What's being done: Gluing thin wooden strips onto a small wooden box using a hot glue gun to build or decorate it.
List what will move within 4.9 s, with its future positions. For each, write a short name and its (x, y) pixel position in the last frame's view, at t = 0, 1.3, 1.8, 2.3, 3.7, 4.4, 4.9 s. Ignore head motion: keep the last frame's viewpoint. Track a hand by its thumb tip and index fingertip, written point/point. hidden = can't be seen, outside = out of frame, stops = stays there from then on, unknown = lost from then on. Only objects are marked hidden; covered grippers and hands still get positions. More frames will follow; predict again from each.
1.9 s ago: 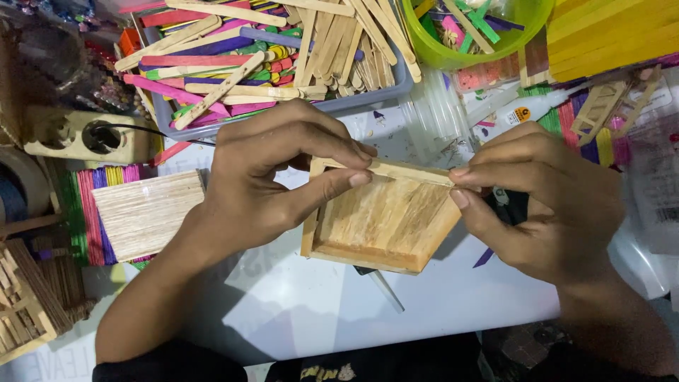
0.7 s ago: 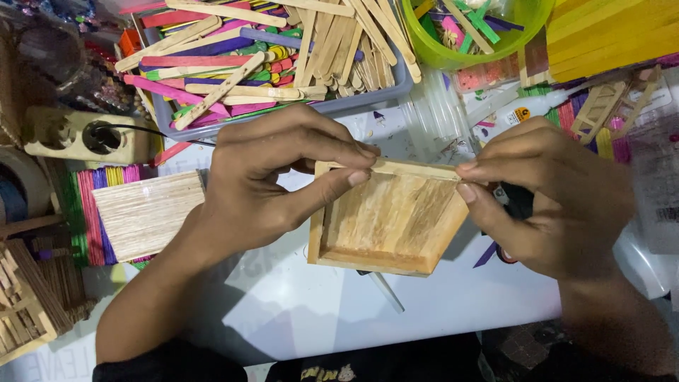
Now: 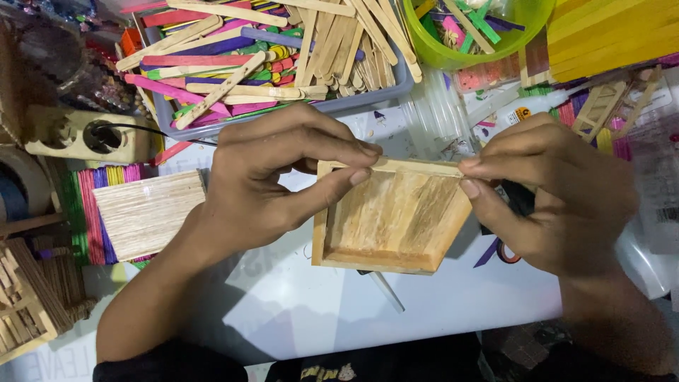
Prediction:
right hand: (461, 170)/(472, 169) (462, 170)/(473, 167) (471, 171)/(477, 169) (474, 168)/(481, 168) (468, 175)/(484, 172) stops

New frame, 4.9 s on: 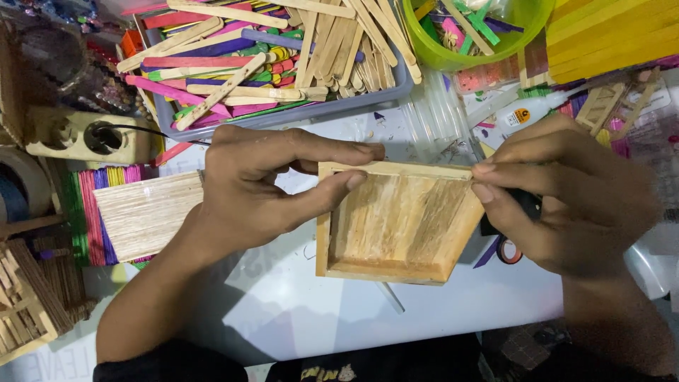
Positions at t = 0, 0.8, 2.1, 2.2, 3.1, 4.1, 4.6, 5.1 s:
small wooden popsicle-stick box: (396, 221) (412, 222) (423, 207) (424, 209) (390, 206) (281, 210) (314, 235) (338, 239)
black hot glue gun: (382, 285) (382, 285) (382, 285) (382, 285) (382, 285) (390, 232) (466, 163) (424, 201)
left hand: (363, 175)/(363, 151) (346, 190)/(364, 144) (355, 176)/(369, 125) (351, 177)/(366, 133) (317, 168)/(326, 119) (210, 162)/(228, 112) (293, 198)/(319, 171) (326, 208)/(352, 177)
right hand: (473, 177)/(481, 176) (488, 162)/(502, 164) (514, 147)/(521, 151) (512, 150)/(525, 151) (556, 133)/(532, 120) (418, 234)/(387, 204) (474, 184)/(461, 181) (453, 208)/(436, 185)

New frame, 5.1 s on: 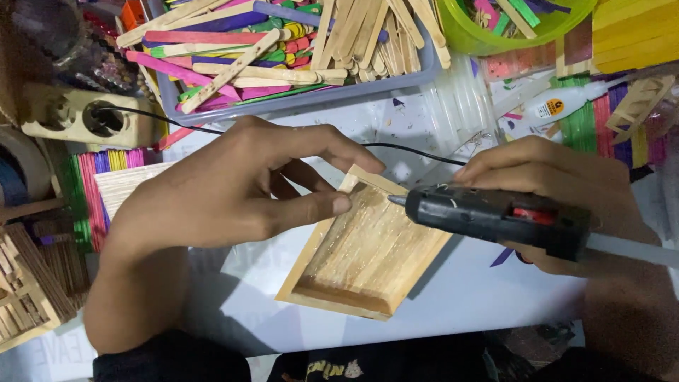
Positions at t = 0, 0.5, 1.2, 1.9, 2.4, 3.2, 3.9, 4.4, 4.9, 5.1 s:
small wooden popsicle-stick box: (363, 244) (369, 244) (372, 249) (370, 246) (366, 245) (361, 242) (357, 241) (354, 239) stops
black hot glue gun: (490, 218) (482, 211) (474, 213) (474, 215) (477, 216) (481, 221) (484, 221) stops
left hand: (350, 208)/(380, 175) (359, 208)/(390, 178) (362, 209)/(395, 179) (361, 212)/(391, 179) (360, 208)/(389, 178) (349, 206)/(381, 175) (344, 208)/(377, 176) (339, 203)/(369, 172) (334, 203)/(366, 168) (333, 202)/(365, 167)
right hand: (487, 210)/(469, 184) (485, 214)/(474, 218) (482, 219)/(478, 220) (474, 225)/(460, 207) (501, 216)/(477, 212) (506, 216)/(484, 214) (510, 216)/(491, 217) (509, 215)/(501, 223) (512, 217)/(488, 210) (514, 221)/(501, 222)

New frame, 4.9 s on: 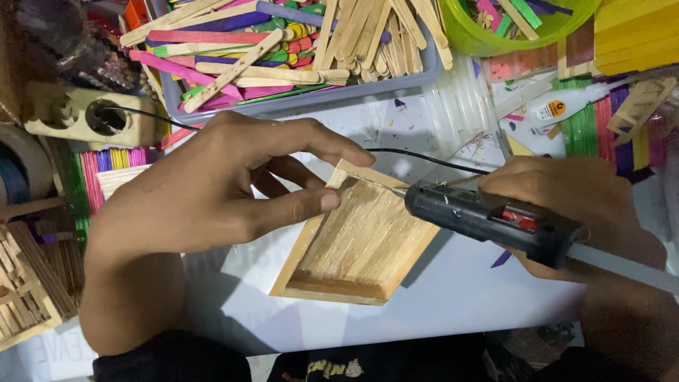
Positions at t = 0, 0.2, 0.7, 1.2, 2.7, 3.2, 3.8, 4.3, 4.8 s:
small wooden popsicle-stick box: (354, 236) (354, 236) (351, 234) (348, 236) (378, 255) stops
black hot glue gun: (488, 221) (489, 220) (491, 222) (495, 221) (471, 224) stops
left hand: (337, 202)/(369, 168) (336, 201)/(368, 167) (332, 200)/(364, 166) (328, 199)/(360, 164) (371, 218)/(404, 187) stops
right hand: (514, 218)/(489, 211) (516, 222)/(502, 222) (509, 225)/(505, 224) (511, 222)/(491, 213) (514, 242)/(467, 193) (493, 252)/(466, 195) (509, 246)/(470, 196) (506, 238)/(469, 198) (513, 245)/(473, 202)

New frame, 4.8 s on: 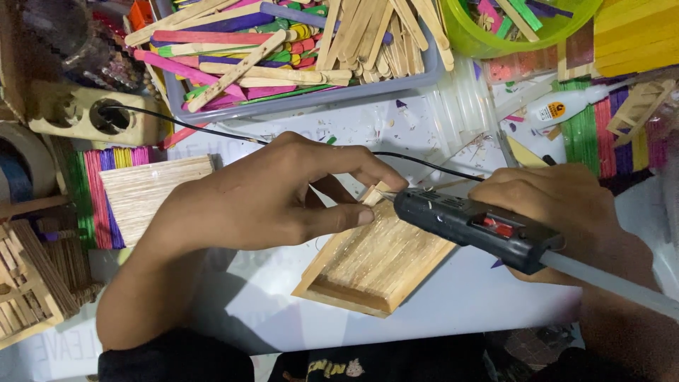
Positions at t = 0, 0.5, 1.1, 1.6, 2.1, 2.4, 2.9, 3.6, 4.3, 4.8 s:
small wooden popsicle-stick box: (375, 251) (374, 252) (376, 252) (375, 249) (373, 247) (371, 246) (368, 243) (358, 235) (348, 233) (326, 209)
black hot glue gun: (470, 226) (473, 228) (471, 228) (475, 227) (476, 225) (478, 226) (486, 226) (488, 225) (491, 225) (498, 227)
left hand: (371, 216)/(406, 187) (369, 216)/(405, 188) (372, 217)/(407, 188) (368, 219)/(395, 182) (366, 215)/(383, 189) (362, 214)/(381, 184) (362, 211)/(378, 174) (346, 206)/(363, 165) (331, 201)/(347, 158) (294, 180)/(308, 133)
right hand: (513, 245)/(473, 202) (512, 246)/(481, 215) (501, 250)/(475, 211) (505, 249)/(467, 200) (503, 234)/(467, 201) (510, 252)/(463, 200) (495, 231)/(484, 225) (492, 231)/(479, 222) (506, 229)/(495, 235) (508, 249)/(498, 240)

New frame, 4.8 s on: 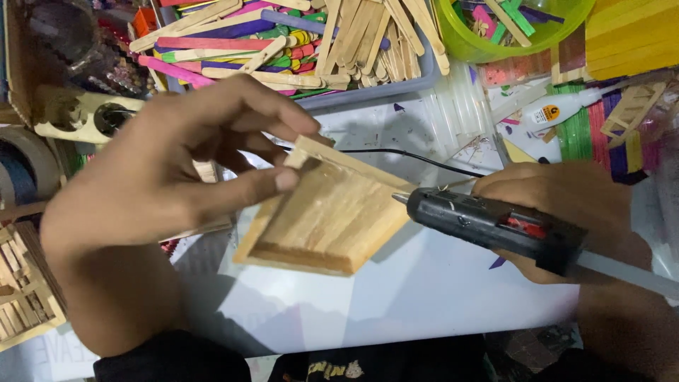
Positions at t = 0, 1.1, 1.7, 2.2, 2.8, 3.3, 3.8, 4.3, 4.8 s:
small wooden popsicle-stick box: (324, 208) (384, 115) (438, 144) (459, 112) (440, 118) (417, 147) (404, 137) (377, 133) (356, 128)
black hot glue gun: (491, 226) (393, 255) stops
left hand: (292, 180)/(305, 135) (287, 128)/(261, 66) (353, 208)/(376, 184) (37, 91)/(58, 134) (380, 240)/(395, 110) (360, 220)/(372, 90) (306, 105)/(340, 67) (299, 117)/(314, 66) (278, 111)/(295, 66)
right hand: (503, 249)/(493, 240) (414, 254)/(394, 236) (552, 174)/(529, 156) (548, 225)/(560, 193) (536, 200)/(512, 185) (523, 205)/(497, 194) (459, 161)/(473, 113) (445, 154)/(468, 95) (434, 159)/(439, 104)

